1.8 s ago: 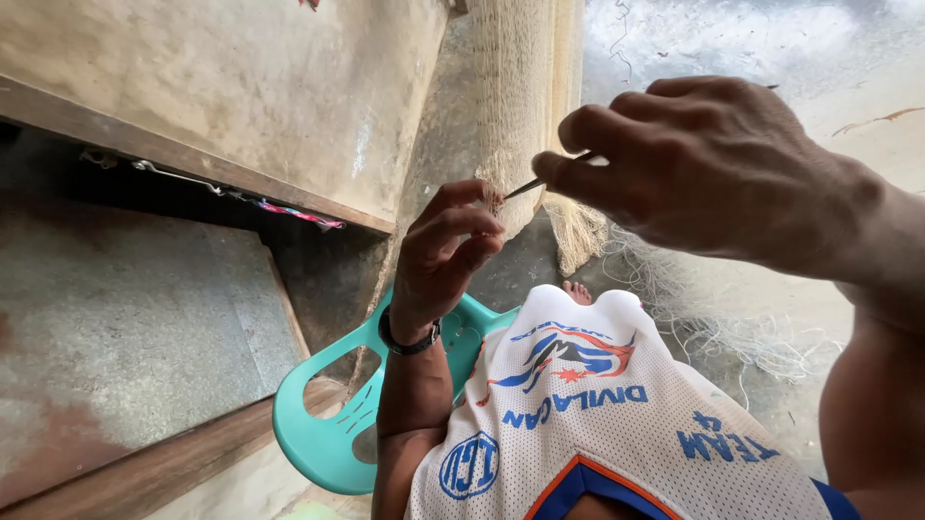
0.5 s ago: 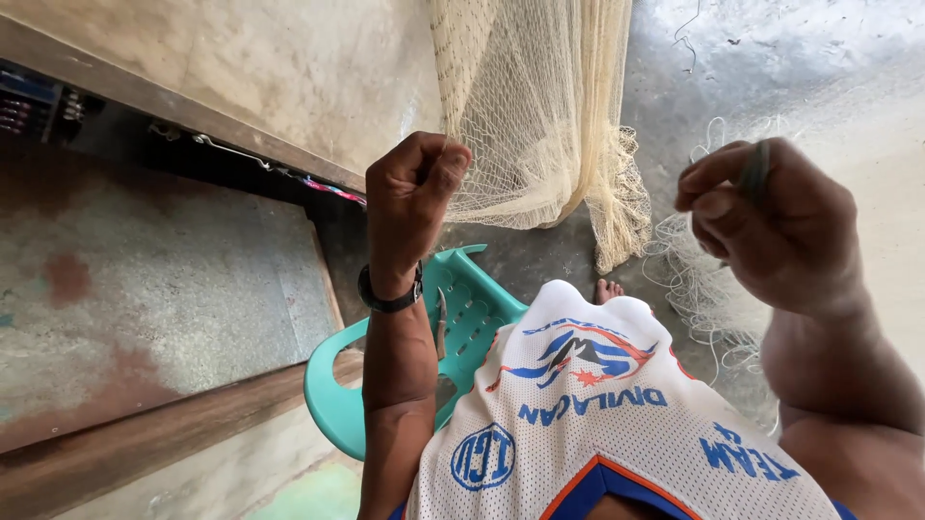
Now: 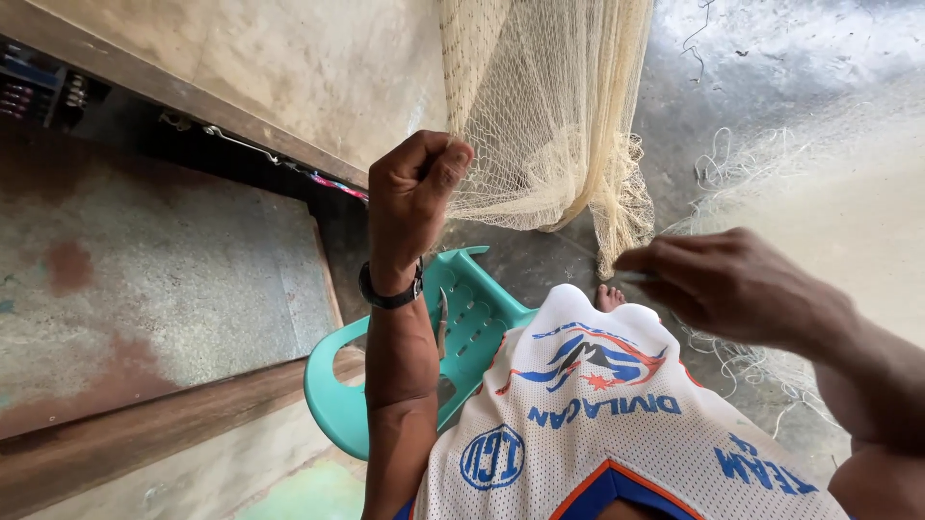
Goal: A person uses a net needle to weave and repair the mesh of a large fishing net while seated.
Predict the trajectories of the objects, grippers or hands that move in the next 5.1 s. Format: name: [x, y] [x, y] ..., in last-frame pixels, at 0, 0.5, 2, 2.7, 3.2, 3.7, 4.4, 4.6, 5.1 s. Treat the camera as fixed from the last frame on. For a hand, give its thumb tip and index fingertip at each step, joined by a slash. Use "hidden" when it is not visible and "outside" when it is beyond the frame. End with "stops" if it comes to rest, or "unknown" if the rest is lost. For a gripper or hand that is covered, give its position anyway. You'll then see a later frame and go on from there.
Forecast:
dark gray net needle: [636, 276] [578, 329] [607, 137] [610, 132] [550, 177] [521, 240] [633, 208] [590, 227] [558, 221]
beige fishing net: [543, 123] [539, 117] [538, 110] [545, 113] [545, 113] [561, 98] [571, 90] [552, 102] [545, 90]
left hand: [462, 151]/[466, 160] [444, 145]/[450, 154] [498, 227]/[503, 220] [513, 227]/[515, 218] [504, 222]/[503, 230] [506, 218]/[516, 224] [496, 158]/[484, 144] [491, 156]/[490, 164] [447, 134]/[461, 140]
right hand: [634, 295]/[618, 270] [573, 332]/[552, 320] [569, 149]/[553, 164] [545, 146]/[565, 163] [560, 180]/[549, 176] [526, 259]/[511, 235] [605, 213]/[590, 206] [565, 238]/[551, 233] [531, 221]/[521, 211]

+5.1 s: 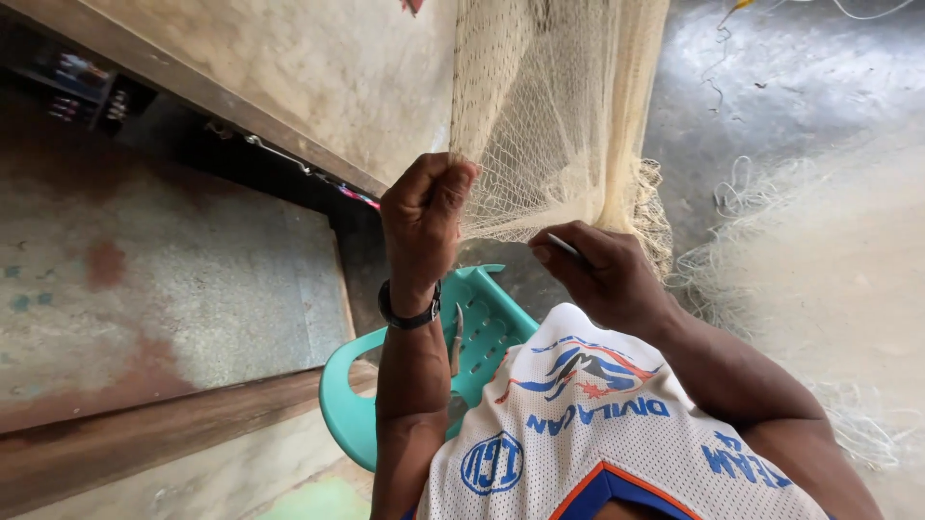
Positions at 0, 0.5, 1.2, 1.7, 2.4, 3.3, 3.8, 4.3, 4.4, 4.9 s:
dark gray net needle: [567, 248] [560, 237] [539, 314] [577, 274] [491, 362] [542, 297] [565, 284] [573, 225] [570, 223] [607, 179]
beige fishing net: [556, 127] [556, 117] [555, 126] [567, 121] [549, 148] [523, 155] [532, 161] [508, 158] [507, 157] [511, 167]
left hand: [463, 165]/[476, 170] [451, 178]/[452, 171] [452, 182]/[452, 210] [437, 196]/[414, 173] [410, 223]/[426, 225] [376, 239]/[347, 232] [403, 230]/[383, 237] [394, 235]/[370, 231] [398, 237]/[368, 225] [383, 242]/[365, 228]
right hand: [540, 247]/[531, 237] [536, 239]/[529, 237] [528, 315]/[515, 306] [549, 287]/[535, 284] [471, 351]/[449, 322] [525, 312]/[482, 285] [538, 309]/[489, 275] [544, 237]/[513, 206] [544, 231]/[522, 200] [590, 196]/[567, 208]

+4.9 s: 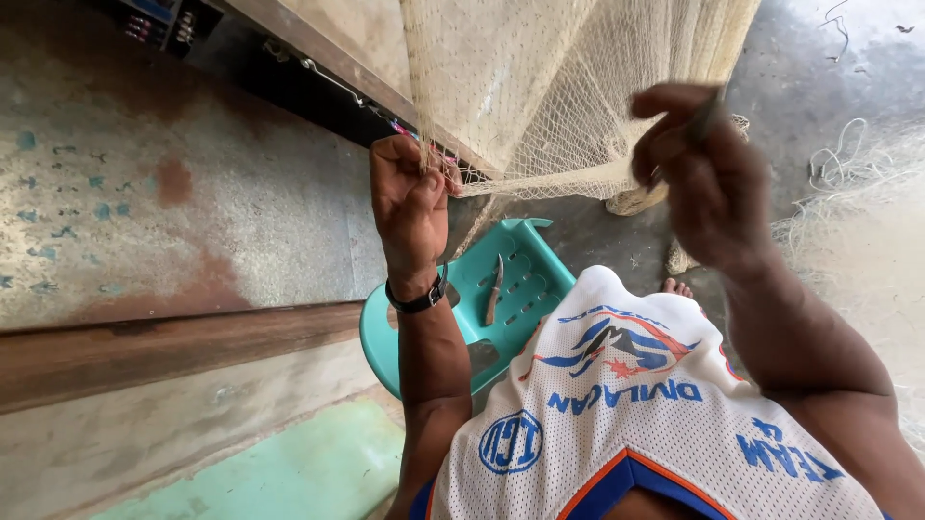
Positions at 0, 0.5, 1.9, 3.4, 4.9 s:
dark gray net needle: [702, 120] [839, 146] [540, 184] [659, 58] [520, 231]
beige fishing net: [585, 101] [583, 106] [640, 94] [574, 89] [655, 88]
left hand: [435, 177]/[417, 160] [444, 176]/[439, 156] [473, 161]/[469, 153] [493, 163]/[495, 145] [500, 177]/[490, 171]
right hand: [678, 140]/[646, 153] outside/[871, 126] [543, 195]/[545, 180] [650, 67]/[646, 49] [523, 233]/[510, 228]

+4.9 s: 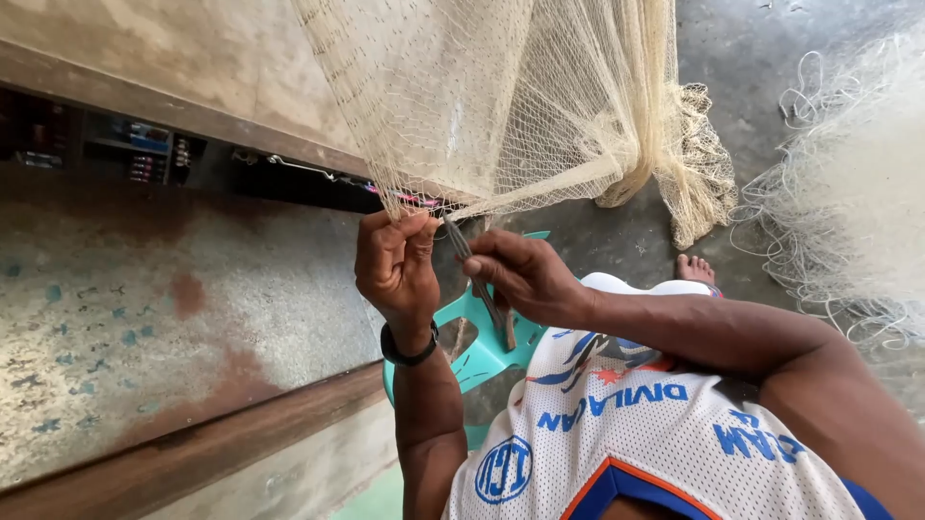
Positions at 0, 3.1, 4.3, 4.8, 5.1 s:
dark gray net needle: [470, 263] [759, 98] [647, 246] [593, 287] [540, 323]
beige fishing net: [542, 108] [456, 146] [479, 130] [482, 118] [494, 116]
left hand: [434, 221]/[423, 219] [422, 229]/[408, 225] [430, 228]/[413, 228] [443, 236]/[414, 230] [469, 226]/[442, 221]
right hand: [471, 265]/[462, 262] [710, 159]/[708, 101] [609, 267]/[607, 256] [569, 325]/[560, 303] [536, 342]/[504, 322]

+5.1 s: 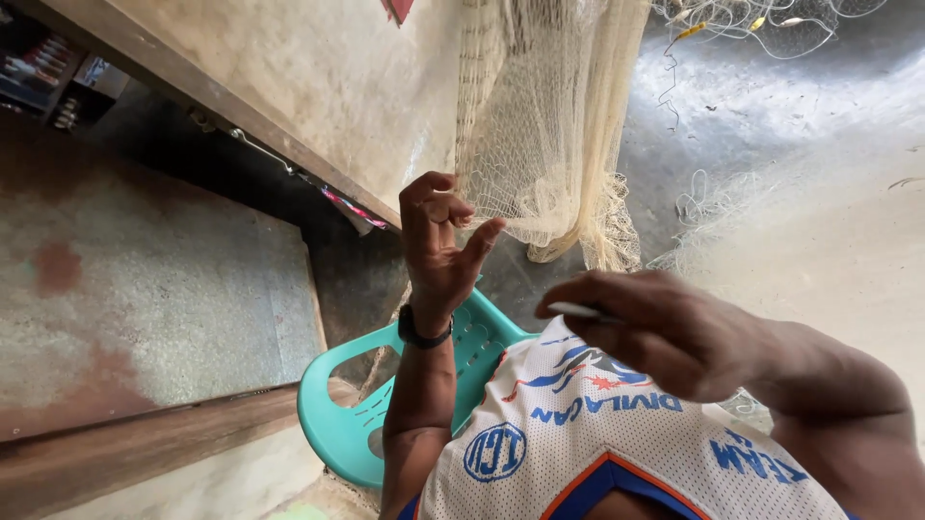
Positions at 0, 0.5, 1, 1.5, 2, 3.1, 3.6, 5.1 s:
dark gray net needle: [585, 312] [469, 317] [452, 271] [446, 272] [419, 305] [573, 163] [586, 125] [723, 219]
beige fishing net: [546, 130] [549, 128] [569, 121] [595, 114] [598, 110] [539, 98] [591, 70] [581, 136]
left hand: [497, 225]/[470, 216] [494, 209]/[486, 211] [516, 204]/[503, 206] [528, 197]/[513, 192] [512, 193]/[506, 191] [448, 177]/[439, 178] [511, 158]/[496, 160] [611, 199]/[609, 195]
right hand: [585, 327]/[541, 311] [484, 339]/[440, 312] [451, 288]/[419, 256] [452, 290]/[421, 254] [440, 318]/[407, 280] [530, 171]/[537, 175] [547, 131]/[553, 134] [697, 202]/[699, 205]

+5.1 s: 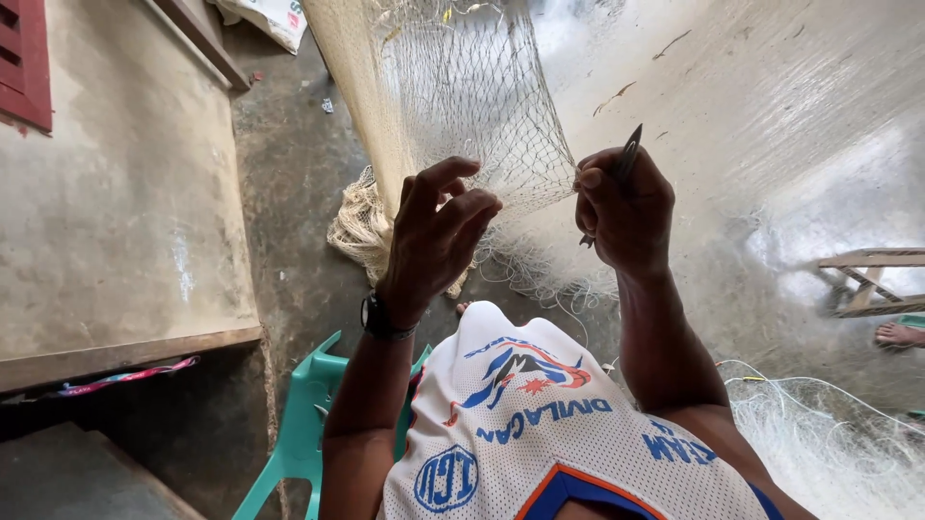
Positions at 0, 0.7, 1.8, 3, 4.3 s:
dark gray net needle: [614, 183] [612, 177] [608, 172] [556, 173] [450, 269]
beige fishing net: [441, 123] [435, 108] [432, 122] [406, 151] [494, 168]
left hand: [496, 204]/[493, 202] [486, 192]/[475, 180] [506, 169]/[518, 151] [435, 211]/[421, 198] [401, 302]/[392, 293]
right hand: [585, 168]/[588, 170] [581, 164]/[583, 166] [587, 156]/[584, 153] [523, 164]/[527, 163] [453, 269]/[449, 248]

